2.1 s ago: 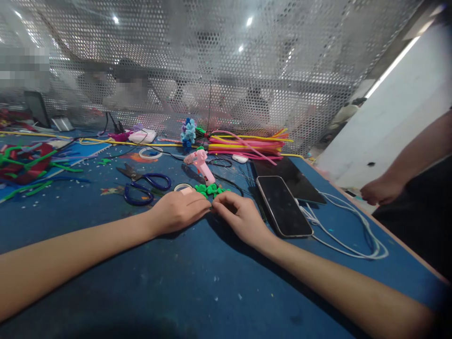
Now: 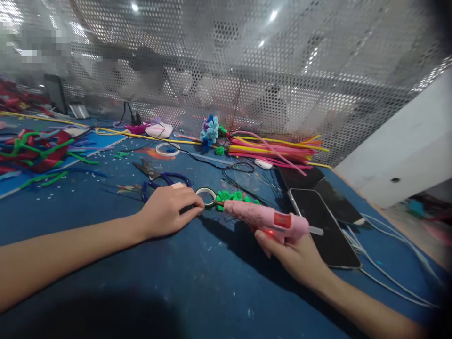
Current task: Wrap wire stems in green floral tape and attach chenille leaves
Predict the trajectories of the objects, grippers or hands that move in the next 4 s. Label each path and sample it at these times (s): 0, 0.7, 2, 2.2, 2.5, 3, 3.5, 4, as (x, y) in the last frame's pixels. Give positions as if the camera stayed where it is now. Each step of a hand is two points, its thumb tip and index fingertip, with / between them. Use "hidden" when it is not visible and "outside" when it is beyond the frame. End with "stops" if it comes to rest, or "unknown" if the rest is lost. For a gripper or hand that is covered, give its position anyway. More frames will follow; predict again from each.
pink hot glue gun: (268, 220) (270, 227) (277, 227) (276, 233) (288, 241) (277, 238) stops
thin green wire stem: (206, 205) (204, 216) (205, 217) (207, 219) stops
left hand: (202, 209)/(201, 210) (199, 215)/(194, 219) (202, 218)/(198, 219) (203, 222)/(199, 223) (205, 219)/(198, 221) stops
right hand: (252, 232)/(253, 239) (252, 240)/(263, 258) (259, 236)/(261, 247) (259, 243)/(260, 244) (261, 250)/(260, 245) (257, 248)/(262, 249) stops

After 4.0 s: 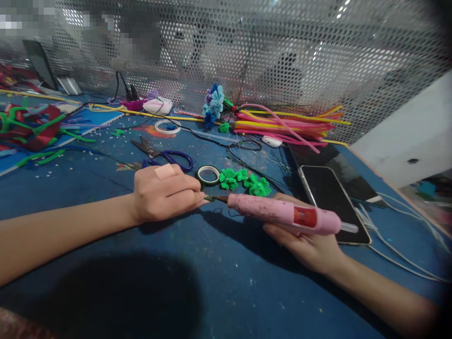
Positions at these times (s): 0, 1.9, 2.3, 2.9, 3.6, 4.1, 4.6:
pink hot glue gun: (286, 214) (307, 176) (307, 175) (307, 173) (302, 197) (286, 200) (280, 243)
thin green wire stem: (208, 198) (178, 176) (178, 176) (182, 173) (207, 204) stops
left hand: (207, 197)/(196, 198) (170, 124)/(163, 116) (178, 135)/(179, 132) (184, 166)/(185, 167) (199, 202)/(204, 206) (192, 201)/(204, 208) (192, 200)/(204, 208)
right hand: (263, 223)/(269, 225) (283, 185)/(282, 207) unknown

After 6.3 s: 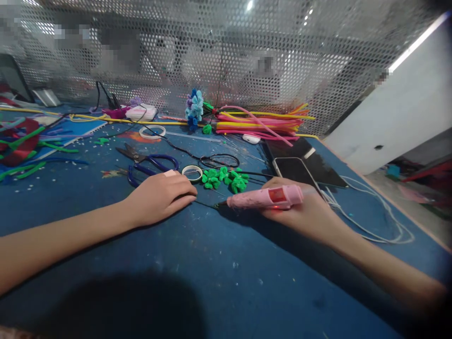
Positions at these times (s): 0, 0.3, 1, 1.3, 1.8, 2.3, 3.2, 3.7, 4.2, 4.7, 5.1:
pink hot glue gun: hidden (271, 204) (270, 234) (285, 210) (225, 118) (208, 127) (224, 135) stops
thin green wire stem: (198, 202) (209, 206) (207, 199) (203, 184) (201, 188) (196, 188) (254, 217) (257, 223) (255, 219) (252, 217) (254, 221)
left hand: (196, 199)/(196, 199) (206, 205)/(205, 205) (205, 196)/(202, 202) (200, 183)/(197, 186) (199, 191)/(197, 189) (197, 188)/(194, 189) (238, 215)/(245, 220) (244, 220)/(248, 223) (244, 222)/(242, 215) (242, 217)/(242, 215) (246, 221)/(245, 218)

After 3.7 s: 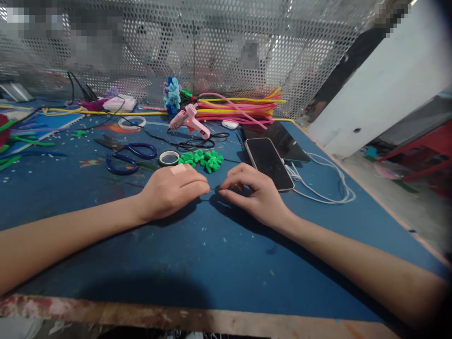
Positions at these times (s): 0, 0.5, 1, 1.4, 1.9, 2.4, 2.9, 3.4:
right hand: (221, 192)/(221, 192) (223, 190)/(221, 190) (238, 173)/(230, 177) (220, 190)/(220, 193) (221, 191)/(222, 191) (236, 173)/(228, 183) (236, 175)/(222, 189) (239, 173)/(222, 190)

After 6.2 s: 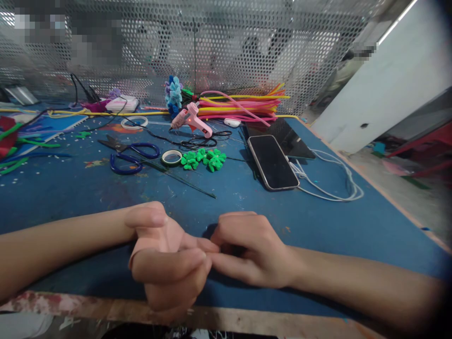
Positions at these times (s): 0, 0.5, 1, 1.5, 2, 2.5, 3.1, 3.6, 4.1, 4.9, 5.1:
thin green wire stem: (187, 183) (187, 183) (187, 183) (200, 202) (196, 196) (197, 188) (199, 187) stops
left hand: (199, 236)/(209, 237) (207, 247)/(206, 244) unknown
right hand: (205, 260)/(224, 266) (206, 257)/(222, 263) (222, 198)/(236, 215) (235, 165)/(240, 190) (236, 166)/(240, 191) (236, 165)/(240, 190) (235, 166)/(241, 190) (233, 167)/(240, 191) stops

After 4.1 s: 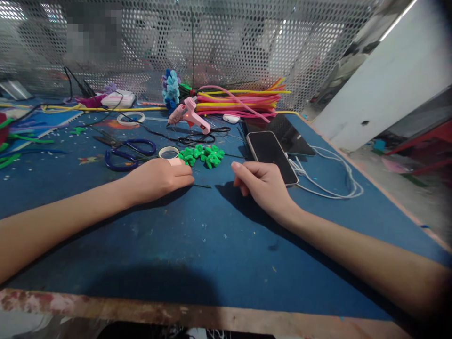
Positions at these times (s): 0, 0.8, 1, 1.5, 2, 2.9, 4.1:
left hand: (187, 180)/(191, 186) (186, 180)/(191, 184) (186, 179)/(188, 183) (185, 181)/(194, 180) (183, 181)/(186, 184) (186, 178)/(191, 183) (191, 172)/(192, 166)

